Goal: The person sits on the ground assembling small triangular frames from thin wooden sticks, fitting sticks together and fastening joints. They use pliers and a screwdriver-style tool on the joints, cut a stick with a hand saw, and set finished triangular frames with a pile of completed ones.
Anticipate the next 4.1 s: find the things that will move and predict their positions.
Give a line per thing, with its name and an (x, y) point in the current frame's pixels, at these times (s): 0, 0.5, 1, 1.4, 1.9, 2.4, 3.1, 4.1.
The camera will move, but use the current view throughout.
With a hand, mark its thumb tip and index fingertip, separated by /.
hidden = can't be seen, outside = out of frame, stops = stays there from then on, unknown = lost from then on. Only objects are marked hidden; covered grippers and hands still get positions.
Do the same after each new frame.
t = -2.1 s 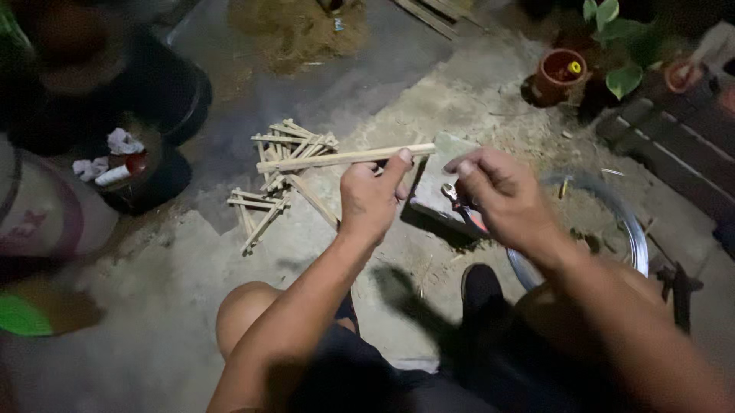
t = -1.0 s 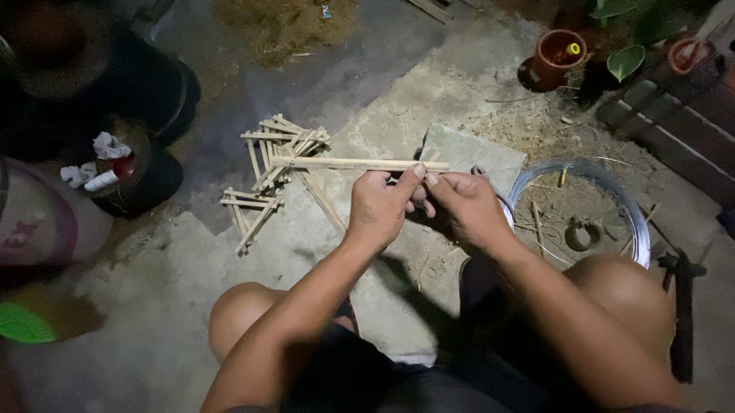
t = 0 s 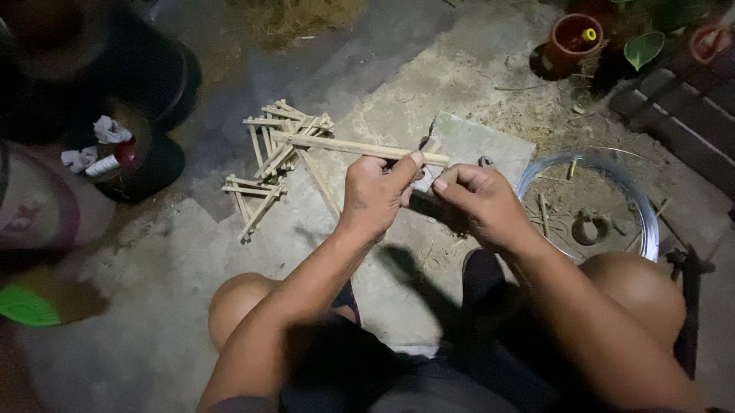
triangular wooden stick frame: (350, 154) (363, 159) (355, 151) (349, 151) (355, 156) (360, 177) (344, 169) (361, 197)
short piece of thin wire: (430, 176) (442, 191) (432, 184) (425, 180) (419, 183) (428, 217) (409, 193) (404, 163)
left hand: (419, 154)/(420, 176) (431, 203)/(426, 205) (423, 183)/(414, 176) (413, 166)/(411, 176) (404, 159)/(413, 178) (409, 217)/(408, 229) (402, 205)/(389, 201) (392, 169)/(397, 154)
right hand: (440, 183)/(441, 197) (445, 177)/(445, 176) (442, 176)/(443, 178) (433, 187)/(432, 189) (428, 194)/(424, 195) (430, 218)/(423, 217) (420, 201)/(420, 199) (408, 163)/(413, 172)

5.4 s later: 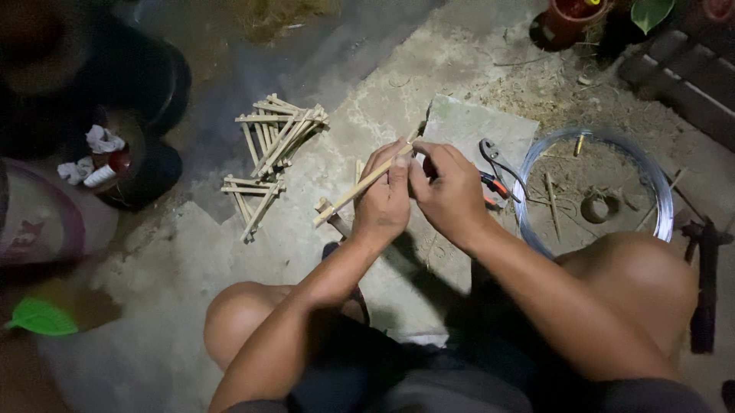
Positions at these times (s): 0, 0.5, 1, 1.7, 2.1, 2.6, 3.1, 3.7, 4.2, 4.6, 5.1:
triangular wooden stick frame: (363, 186) (364, 184) (362, 185) (337, 178) (346, 182) (346, 173) (353, 173) (363, 182) (368, 187) (350, 176) (330, 174)
black and orange wire cutters: (488, 185) (488, 185) (477, 179) (466, 173) (469, 172) (538, 69) (417, 188) (420, 174) (421, 175) (422, 167) (466, 167)
short piece of thin wire: (410, 150) (413, 145) (418, 148) (419, 152) (425, 152) (430, 143) (435, 134) (438, 145) (437, 145) hidden hidden
left hand: (400, 160)/(406, 143) (397, 160)/(399, 141) (404, 153)/(403, 131) (390, 149)/(391, 128) (397, 152)/(398, 132) (387, 135)/(384, 110) (391, 129)/(385, 101) (401, 141)/(394, 113) (404, 144)/(396, 116) (386, 141)/(385, 122) (386, 142)/(389, 129)
right hand: (413, 162)/(417, 145) (416, 160)/(417, 151) (424, 146)/(420, 155) (459, 184)/(481, 168) (462, 170)/(482, 159) (510, 85)/(536, 56) (423, 221)/(411, 193) (420, 208)/(413, 168) (420, 209)/(414, 194) (425, 196)/(418, 174) (455, 179)/(479, 149)

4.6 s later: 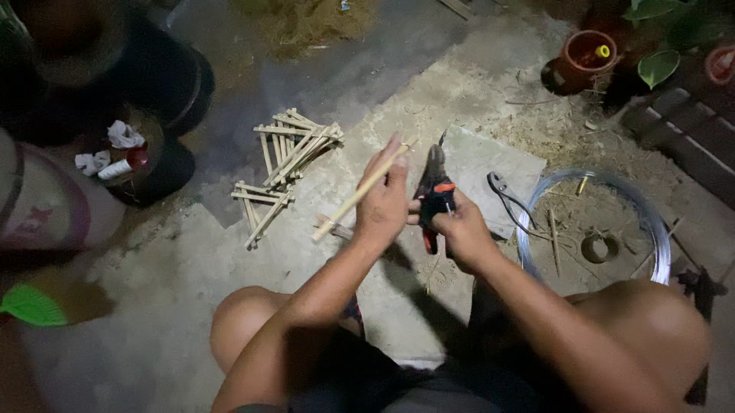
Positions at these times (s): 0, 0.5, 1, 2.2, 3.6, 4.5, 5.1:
triangular wooden stick frame: (359, 194) (341, 190) (336, 185) (350, 181) (325, 178) (344, 184) (336, 178)
black and orange wire cutters: (435, 193) (475, 194) (468, 193) stops
gray metal pliers: (506, 198) (506, 198) (499, 188) (411, 180) (429, 201) (419, 185) (427, 185)
left hand: (398, 164)/(398, 145) (398, 165)/(402, 153) (389, 160)/(399, 149) (402, 157)/(400, 144) (384, 162)/(387, 151) (397, 163)/(395, 149) (394, 161)/(394, 148)
right hand: (431, 220)/(425, 198) (460, 206)/(485, 179) (503, 209)/(517, 198) (444, 220)/(442, 165) (424, 223)/(411, 214) (450, 220)/(440, 173) (446, 223)/(441, 177)

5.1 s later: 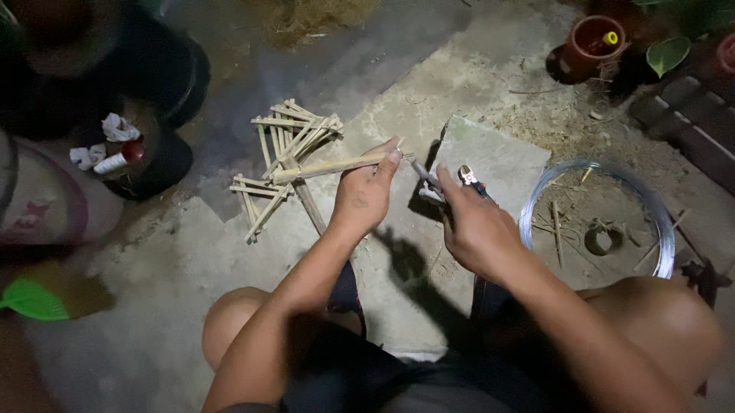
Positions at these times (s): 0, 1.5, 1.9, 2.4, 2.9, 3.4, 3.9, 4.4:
triangular wooden stick frame: (336, 171) (334, 175) (336, 173) (342, 177) (342, 179) (324, 175) (337, 180) (355, 183)
black and orange wire cutters: (475, 187) (475, 187) (475, 187) (475, 187) (475, 187) (475, 187) (464, 188) (421, 175)
gray metal pliers: (430, 180) (430, 200) (430, 184) (420, 183) (429, 195) (497, 163) (493, 181) (493, 181)
left hand: (396, 154)/(395, 140) (399, 156)/(404, 139) (397, 153)/(398, 138) (403, 156)/(404, 140) (404, 158)/(406, 141) (380, 145)/(386, 139) (383, 141)/(394, 129) (387, 141)/(388, 113)
right hand: (448, 217)/(443, 169) (431, 212)/(420, 211) (443, 214)/(446, 168) (452, 209)/(449, 163) (432, 211)/(424, 217) (490, 167)/(505, 170) (461, 196)/(488, 182) (446, 188)/(436, 185)

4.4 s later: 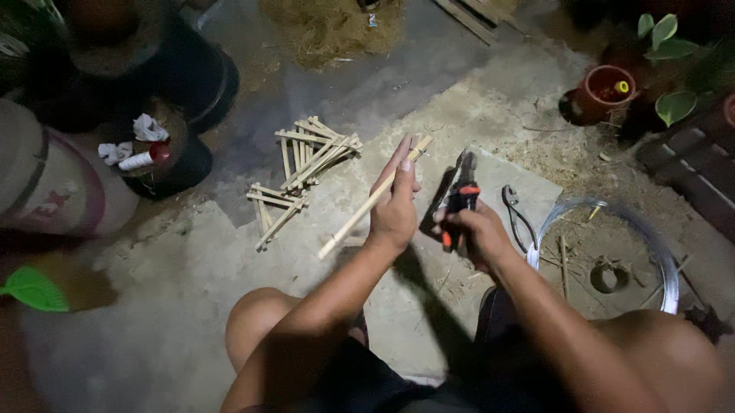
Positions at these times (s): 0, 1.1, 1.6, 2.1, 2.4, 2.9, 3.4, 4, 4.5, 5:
triangular wooden stick frame: (372, 201) (402, 232) (401, 228) (370, 213) (369, 212) (370, 212) (369, 211) (366, 214) (359, 207) (412, 222)
black and orange wire cutters: (461, 197) (458, 214) (458, 211) (462, 205) (466, 207) (496, 220) (467, 204) (467, 209) (453, 215) (491, 213)
left hand: (407, 164)/(409, 138) (443, 190)/(439, 151) (443, 187)/(438, 149) (400, 166)/(425, 178) (401, 167)/(425, 173) (398, 168)/(420, 182) (397, 169)/(424, 182) (395, 172)/(419, 188) (403, 169)/(422, 195) (461, 277)/(445, 277)
right hand: (458, 213)/(448, 210) (438, 237)/(433, 222) (432, 231)/(431, 235) (451, 226)/(482, 181) (451, 227)/(480, 185) (455, 231)/(487, 191) (459, 227)/(489, 183) (451, 232)/(481, 190) (449, 233)/(469, 187) (478, 221)/(507, 209)

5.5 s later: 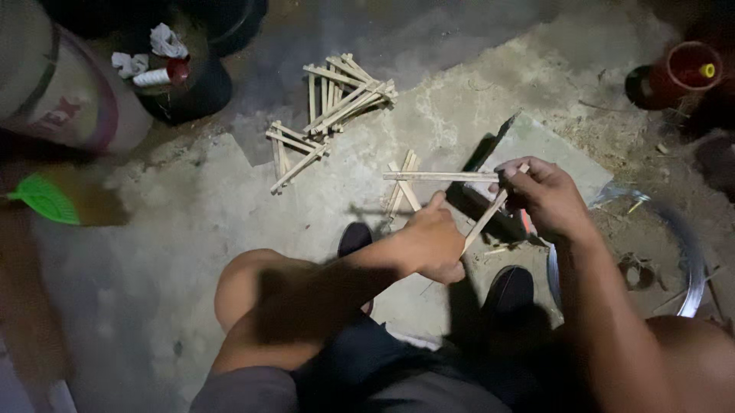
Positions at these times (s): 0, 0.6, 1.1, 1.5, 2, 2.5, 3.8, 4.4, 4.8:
triangular wooden stick frame: (456, 201) (456, 122) (308, 7) (334, 83) (350, 90) stops
short piece of thin wire: hidden hidden hidden (457, 273) (516, 294) (513, 298) hidden hidden hidden
bunch of loose wooden sticks: (402, 184) (402, 184) (402, 184) (402, 184) (402, 184) (402, 184) (463, 136) (439, 148) (482, 161)
left hand: (454, 268)/(439, 255) (460, 186)/(462, 155) (328, 53)/(333, 34) (345, 115)/(351, 101) (367, 128)/(375, 107) (386, 159)/(375, 135) (476, 129)/(480, 127) (440, 140)/(447, 154) (439, 152)/(451, 156)
right hand: (509, 167)/(498, 172) (526, 136)/(517, 132) (506, 164)/(490, 165) (478, 250)/(464, 253) (455, 274)/(452, 272) (442, 281)/(441, 276) (462, 178)/(446, 172) (434, 191)/(428, 189) (481, 196)/(469, 190)

